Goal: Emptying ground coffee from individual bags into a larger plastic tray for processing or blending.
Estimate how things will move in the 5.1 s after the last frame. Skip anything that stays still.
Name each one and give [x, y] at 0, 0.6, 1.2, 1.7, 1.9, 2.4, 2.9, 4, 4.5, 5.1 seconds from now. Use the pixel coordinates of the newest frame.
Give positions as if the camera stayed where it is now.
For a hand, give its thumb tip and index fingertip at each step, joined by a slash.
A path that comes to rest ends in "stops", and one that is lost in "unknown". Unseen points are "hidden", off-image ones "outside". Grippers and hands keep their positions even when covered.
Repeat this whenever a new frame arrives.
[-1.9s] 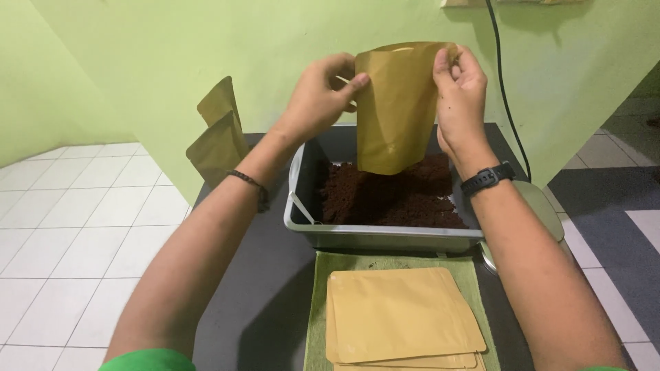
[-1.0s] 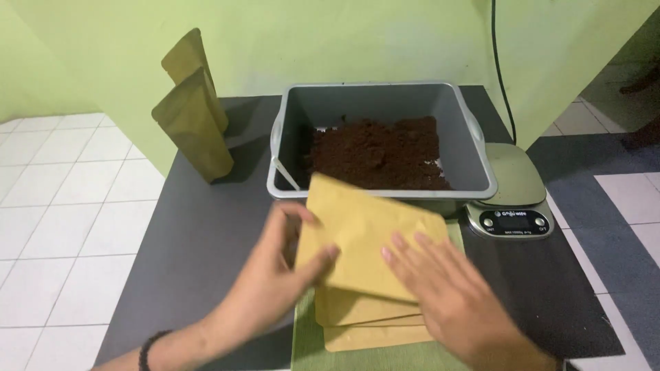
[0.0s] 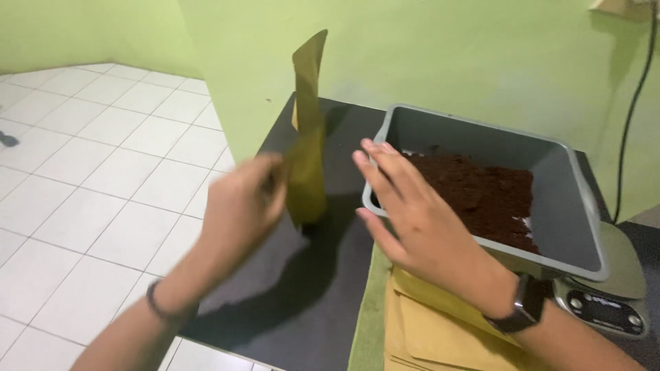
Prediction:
kraft paper coffee pouch: [305, 177] [312, 233] [324, 233] [323, 237] [322, 238] [317, 248] [301, 265] [375, 172] [517, 122] [577, 128]
left hand: [281, 176]/[281, 175] [318, 201]/[296, 224] [323, 223]/[322, 226] [331, 207]/[316, 227] [330, 209]/[329, 232] [318, 212]/[293, 234] [317, 237]/[280, 245] [378, 187]/[403, 149] [504, 118]/[550, 148] [561, 117]/[615, 84]
right hand: [358, 218]/[355, 159] [339, 232]/[320, 190] [361, 236]/[340, 200] [355, 240]/[335, 202] [355, 231]/[337, 203] [351, 204]/[321, 207] [333, 242]/[324, 231] [554, 189]/[536, 164] outside [657, 119]/outside

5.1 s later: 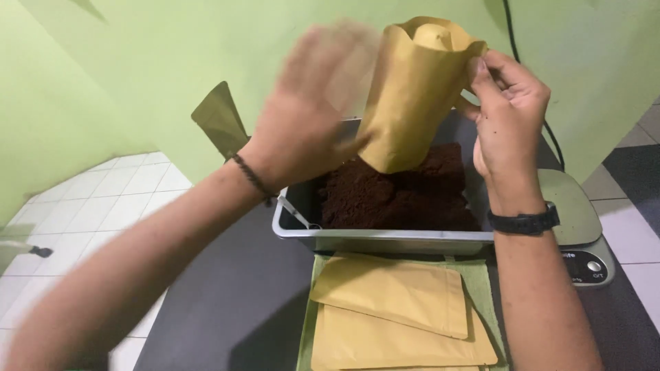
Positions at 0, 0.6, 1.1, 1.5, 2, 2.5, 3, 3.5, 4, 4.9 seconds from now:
kraft paper coffee pouch: [415, 96] [384, 107] [382, 95] [374, 96] [367, 88] [337, 96] [381, 283] [375, 311] stops
kraft paper coffee pouch: [223, 124] [223, 124] [223, 124] [223, 124] [223, 124] [223, 124] [223, 124] [223, 124] [224, 127] [204, 351]
left hand: [366, 98]/[375, 59] [360, 72]/[364, 65] [346, 59]/[353, 52] [332, 58]/[340, 54] [312, 58]/[318, 61] [305, 90]/[300, 93] [312, 339]/[298, 272] [196, 227]/[181, 222] [205, 122]/[204, 125] [169, 342]/[194, 343]
right hand: [469, 65]/[465, 57] [424, 58]/[419, 49] [421, 35]/[415, 26] [415, 32]/[409, 24] [414, 19]/[407, 28] [339, 166]/[376, 55] [426, 350]/[371, 299] outside/[380, 329] [384, 361]/[370, 305] [228, 356]/[186, 312]

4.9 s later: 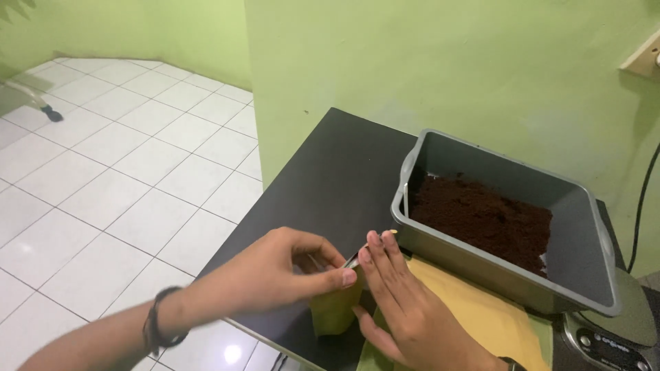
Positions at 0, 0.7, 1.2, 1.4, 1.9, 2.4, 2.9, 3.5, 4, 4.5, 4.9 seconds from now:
kraft paper coffee pouch: [338, 294] [355, 293] [367, 292] [379, 293] [477, 121] [552, 118] [520, 141] [517, 153] [516, 160] [535, 140] [541, 143]
left hand: [357, 276]/[351, 284] [364, 272]/[348, 289] [342, 362]/[372, 233] [375, 348]/[401, 253] [478, 141]/[528, 150] [526, 121]/[604, 149] [493, 176]/[486, 150] [480, 160]/[482, 162] [502, 177]/[504, 175] [479, 159]/[475, 159] [482, 159]/[479, 157]
right hand: [354, 308]/[364, 255] [408, 283]/[379, 270] [419, 280]/[391, 269] [423, 287]/[402, 281] [573, 152]/[555, 135] [548, 172]/[555, 146] [540, 183]/[551, 175] [537, 179]/[546, 181] [540, 157]/[522, 152] [581, 140]/[581, 145] [571, 144]/[581, 143]

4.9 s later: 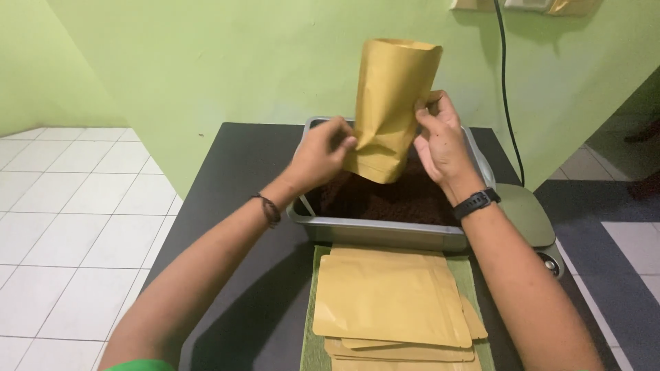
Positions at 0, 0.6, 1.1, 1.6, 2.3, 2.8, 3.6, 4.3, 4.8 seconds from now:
kraft paper coffee pouch: [392, 109] [385, 112] [402, 107] [398, 107] [391, 108] [393, 106] [391, 92] [405, 83] [407, 81]
left hand: [352, 140]/[349, 139] [360, 105]/[354, 103] [369, 103]/[366, 90] [368, 87]/[367, 88] [361, 83]/[360, 85] [363, 80]/[362, 80] [370, 116]/[368, 101] [368, 145]/[362, 150] [366, 142]/[368, 143]
right hand: [412, 104]/[419, 101] [423, 95]/[427, 90] [439, 84]/[447, 88] [434, 88]/[441, 93] [432, 82]/[437, 87] [440, 83]/[444, 85] [440, 73]/[445, 78] [419, 130]/[408, 121] [411, 137]/[408, 140]

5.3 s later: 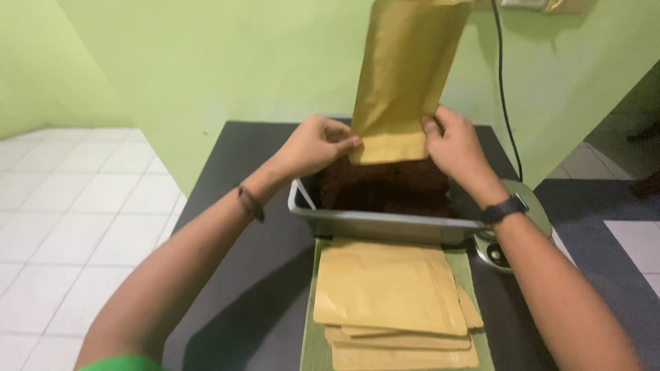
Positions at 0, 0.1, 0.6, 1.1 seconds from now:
kraft paper coffee pouch: [405, 80] [380, 118] [379, 158] [383, 300]
left hand: [354, 143]/[354, 135] [360, 130]/[342, 99] [343, 143]/[346, 135] [351, 296]/[311, 289]
right hand: [425, 130]/[418, 126] [423, 130]/[409, 122] [429, 130]/[427, 145] [431, 318]/[461, 282]

